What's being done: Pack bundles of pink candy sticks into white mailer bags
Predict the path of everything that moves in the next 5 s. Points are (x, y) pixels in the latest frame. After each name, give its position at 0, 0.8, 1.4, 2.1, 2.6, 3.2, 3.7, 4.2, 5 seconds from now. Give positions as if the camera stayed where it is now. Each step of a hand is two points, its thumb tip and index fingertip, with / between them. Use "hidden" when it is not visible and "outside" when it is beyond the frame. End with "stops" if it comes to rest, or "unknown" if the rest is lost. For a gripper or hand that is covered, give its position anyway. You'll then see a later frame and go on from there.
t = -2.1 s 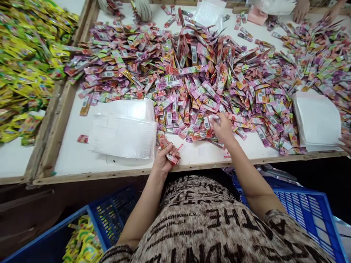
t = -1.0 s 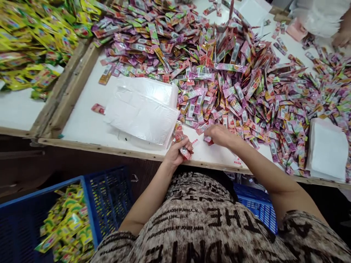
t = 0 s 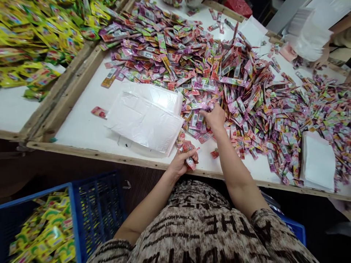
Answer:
bundle of pink candy sticks: (189, 155) (187, 155) (189, 155) (211, 160) (204, 156) (197, 151) (194, 151) stops
left hand: (197, 150)/(193, 152) (196, 150)/(194, 149) (196, 151)/(193, 149) (218, 173)/(215, 160) unknown
right hand: (203, 111)/(211, 109) (190, 107)/(192, 105) (192, 113)/(197, 110) (215, 169)/(206, 146) (258, 150)/(257, 145) (250, 137)/(249, 138) (247, 132)/(248, 131) (240, 135)/(243, 134) (231, 141)/(231, 140)

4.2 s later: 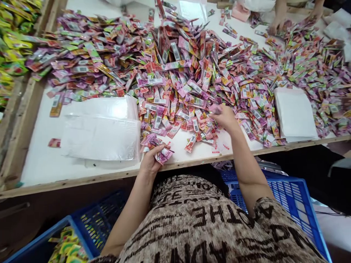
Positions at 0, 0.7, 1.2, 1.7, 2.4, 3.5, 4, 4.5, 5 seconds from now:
bundle of pink candy sticks: (159, 149) (158, 150) (159, 150) (158, 151) (169, 153) (168, 151) (165, 152) stops
left hand: (165, 146)/(162, 144) (164, 146)/(162, 144) (164, 147)/(162, 144) (163, 147)/(163, 145) (177, 158)/(172, 145) (177, 157)/(169, 145) (173, 154)/(174, 148) stops
right hand: (206, 116)/(210, 114) (200, 125)/(200, 125) (208, 127)/(212, 120) (200, 113)/(202, 113) (174, 149)/(175, 145) (169, 148)/(168, 137) (194, 125)/(192, 125) (195, 122)/(196, 120) (203, 85)/(203, 80)

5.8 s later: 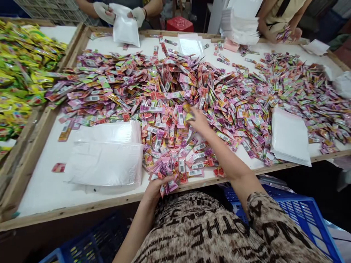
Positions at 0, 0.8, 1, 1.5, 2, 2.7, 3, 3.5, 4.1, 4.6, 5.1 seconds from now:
left hand: (175, 176)/(174, 170) (175, 175)/(176, 169) (176, 176)/(176, 169) (176, 177)/(175, 170) (176, 176)/(175, 169) (177, 174)/(177, 169) (178, 175)/(177, 168) (177, 175)/(176, 162) stops
right hand: (190, 120)/(189, 108) (202, 119)/(199, 117) (205, 118)/(203, 115) (198, 134)/(198, 131) (212, 97)/(212, 95) (204, 129)/(204, 128) (198, 120)/(199, 119) (179, 118)/(174, 116) (183, 116)/(190, 111) (155, 105)/(160, 102) (194, 131)/(197, 131)

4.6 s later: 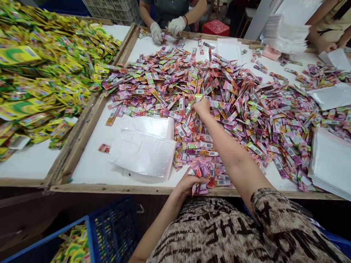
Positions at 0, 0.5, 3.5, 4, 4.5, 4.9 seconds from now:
bundle of pink candy sticks: (200, 177) hidden hidden hidden (220, 173) (212, 163)
white mailer bag: (143, 153) (143, 153) (143, 153) (142, 154) (187, 162) (182, 164)
right hand: (191, 106)/(196, 104) (242, 141)/(239, 141) unknown

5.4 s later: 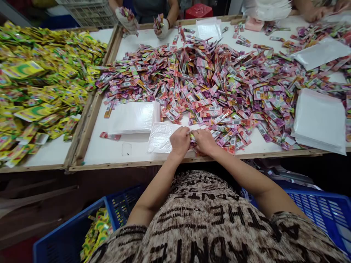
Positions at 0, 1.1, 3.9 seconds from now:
bundle of pink candy sticks: (192, 137) (193, 134) (189, 166)
white mailer bag: (166, 138) (182, 113) (186, 144)
left hand: (187, 135)/(190, 132) (193, 135)/(193, 132) (191, 160)/(194, 156)
right hand: (196, 143)/(193, 133) (190, 137)/(195, 134) (187, 166)/(191, 155)

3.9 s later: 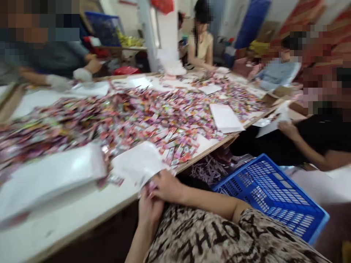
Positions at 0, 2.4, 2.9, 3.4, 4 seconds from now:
white mailer bag: (140, 164) (153, 166) (152, 167) (152, 168) (158, 164)
left hand: (152, 180)/(155, 175) (170, 188)/(172, 190) unknown

